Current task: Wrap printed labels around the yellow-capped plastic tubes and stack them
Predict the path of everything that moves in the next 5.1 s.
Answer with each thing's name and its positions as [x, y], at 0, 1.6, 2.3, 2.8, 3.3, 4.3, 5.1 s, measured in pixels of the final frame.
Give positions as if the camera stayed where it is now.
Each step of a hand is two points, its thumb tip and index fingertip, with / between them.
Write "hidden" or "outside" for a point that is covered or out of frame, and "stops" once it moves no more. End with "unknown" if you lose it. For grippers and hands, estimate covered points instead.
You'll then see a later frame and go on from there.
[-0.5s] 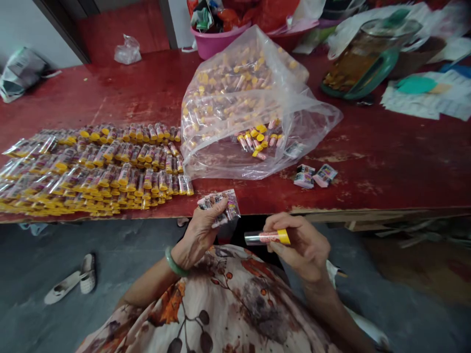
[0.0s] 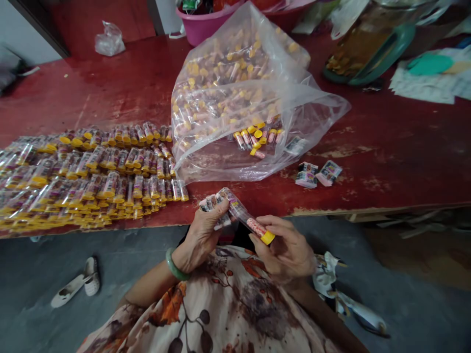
stack of printed label sleeves: [216, 210] [220, 215] [155, 203] [116, 122] [132, 163] [206, 202] [203, 206]
yellow-capped plastic tube: [255, 227] [239, 213] [173, 197] hidden hidden hidden hidden
yellow-capped plastic tube: hidden hidden hidden hidden hidden [226, 217] [240, 215]
left hand: [231, 199]/[228, 198] [238, 216]/[235, 210] [173, 191]/[174, 190] [129, 124]/[126, 127] [137, 143]/[138, 149] [219, 199]/[218, 196] [213, 193]/[213, 197]
right hand: [254, 236]/[267, 227] [247, 227]/[242, 224] [231, 230]/[224, 231] [231, 225]/[226, 226] [255, 155]/[254, 154] [222, 203]/[222, 206] [244, 221]/[246, 215]

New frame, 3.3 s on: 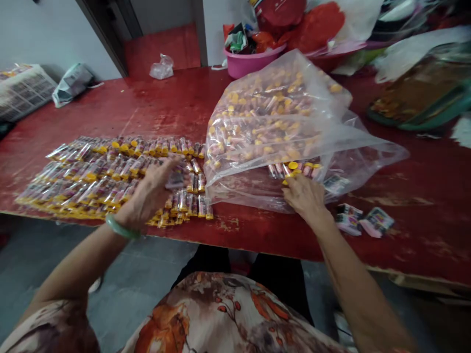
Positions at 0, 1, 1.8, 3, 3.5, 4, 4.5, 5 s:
stack of printed label sleeves: [175, 176] [238, 227] [233, 231] [226, 230] [238, 242] [240, 244] [201, 221] [133, 135]
yellow-capped plastic tube: hidden [258, 249] [277, 251] [247, 239] [257, 239] [259, 241] [219, 216] hidden
left hand: [184, 159]/[183, 164] [254, 229]/[250, 223] [248, 220]/[244, 223] [245, 229]/[240, 229] [261, 254]/[257, 248] [261, 257]/[258, 251] [224, 224]/[224, 226] [152, 145]/[142, 142]
right hand: [289, 185]/[288, 184] [254, 232]/[253, 235] [281, 260]/[285, 254] [250, 262]/[253, 251] [269, 258]/[267, 253] [273, 260]/[266, 261] [268, 261]/[268, 257] [262, 261]/[261, 262]

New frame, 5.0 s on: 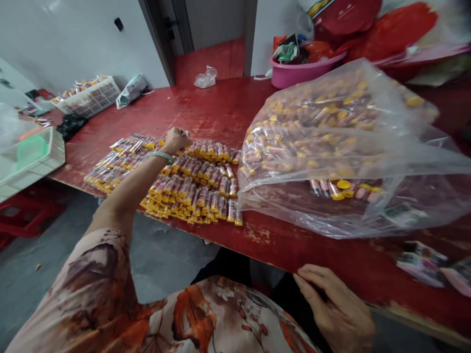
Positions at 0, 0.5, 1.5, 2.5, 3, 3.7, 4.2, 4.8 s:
stack of printed label sleeves: [180, 133] [216, 194] [277, 238] [275, 238] [267, 239] [268, 243] [278, 253] [256, 229]
yellow-capped plastic tube: hidden hidden [309, 266] [322, 277] [305, 273] [295, 258] [302, 263] [275, 234]
left hand: [192, 144]/[186, 140] [223, 176]/[223, 180] [295, 244]/[289, 237] [292, 239]/[283, 236] [288, 239]/[279, 239] [293, 250]/[282, 245] [305, 276]/[300, 260] [279, 239]/[272, 237]
right hand: [298, 276]/[298, 277] [321, 188]/[317, 185] [296, 249]/[296, 254] [321, 280]/[335, 277] [293, 274]/[313, 279] [296, 283]/[306, 270] [288, 278]/[314, 255] [306, 277]/[315, 268]

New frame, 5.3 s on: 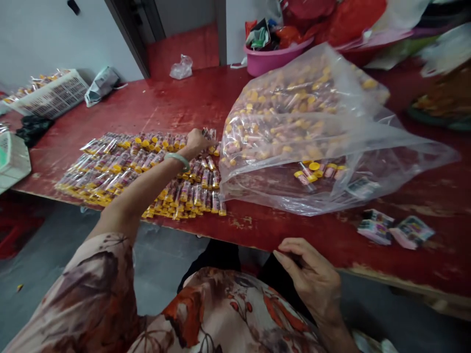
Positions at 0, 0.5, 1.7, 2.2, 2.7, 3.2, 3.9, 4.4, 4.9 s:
stack of printed label sleeves: [217, 169] [204, 133] [253, 216] [252, 224] [246, 221] [259, 232] [243, 223] hidden hidden
yellow-capped plastic tube: hidden hidden [299, 244] [291, 253] [272, 238] [286, 237] [265, 217] hidden hidden
right hand: [280, 252]/[282, 254] [306, 190]/[304, 190] [297, 236]/[296, 233] [287, 260]/[298, 256] [272, 261]/[278, 246] [282, 254]/[301, 239] [281, 254]/[287, 244] [284, 255]/[284, 256] [307, 179]/[304, 178]

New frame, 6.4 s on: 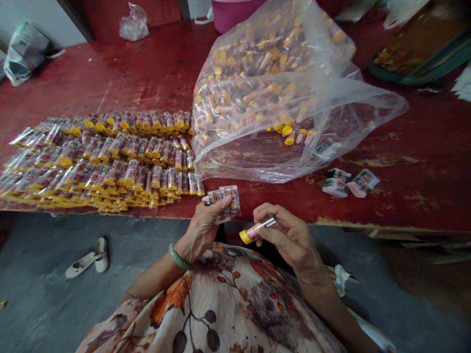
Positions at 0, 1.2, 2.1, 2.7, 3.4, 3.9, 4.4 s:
stack of printed label sleeves: [223, 202] [227, 213] [223, 212] [225, 221] [199, 206] [196, 206] [193, 206]
yellow-capped plastic tube: [258, 229] [253, 229] [244, 219] [243, 219] [216, 203] hidden hidden
left hand: [233, 197]/[231, 194] [237, 200]/[234, 203] [242, 217]/[236, 210] [248, 235]/[244, 221] [221, 211]/[219, 206] [188, 158]/[180, 163] [201, 196]/[202, 195]
right hand: [261, 228]/[258, 221] [246, 235]/[253, 222] [256, 239]/[253, 221] [257, 238]/[249, 232] [236, 227]/[230, 220] [263, 207]/[259, 208] [280, 146]/[277, 147]

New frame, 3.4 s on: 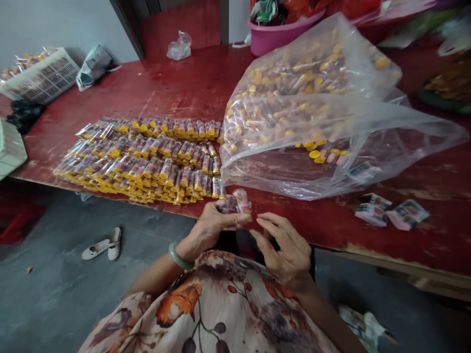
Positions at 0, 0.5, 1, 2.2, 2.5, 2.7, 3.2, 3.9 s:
stack of printed label sleeves: [227, 206] [223, 205] [220, 205] [268, 223] [285, 226] [284, 221] [285, 221] [257, 202]
yellow-capped pink tube: hidden hidden hidden [410, 238] [360, 223] [336, 215] [316, 214] [273, 197]
left hand: [249, 212]/[245, 209] [216, 162]/[210, 164] [229, 196]/[229, 197] [278, 224]/[278, 222] [301, 221]/[289, 224] [304, 213]/[294, 216] [309, 220]/[297, 221] [273, 199]/[268, 198]
right hand: [261, 232]/[257, 223] [290, 217]/[286, 217] [312, 161]/[308, 162] [409, 237]/[408, 232] [375, 230]/[367, 223] [342, 219]/[336, 214] [312, 219]/[318, 208] [300, 159]/[308, 146]

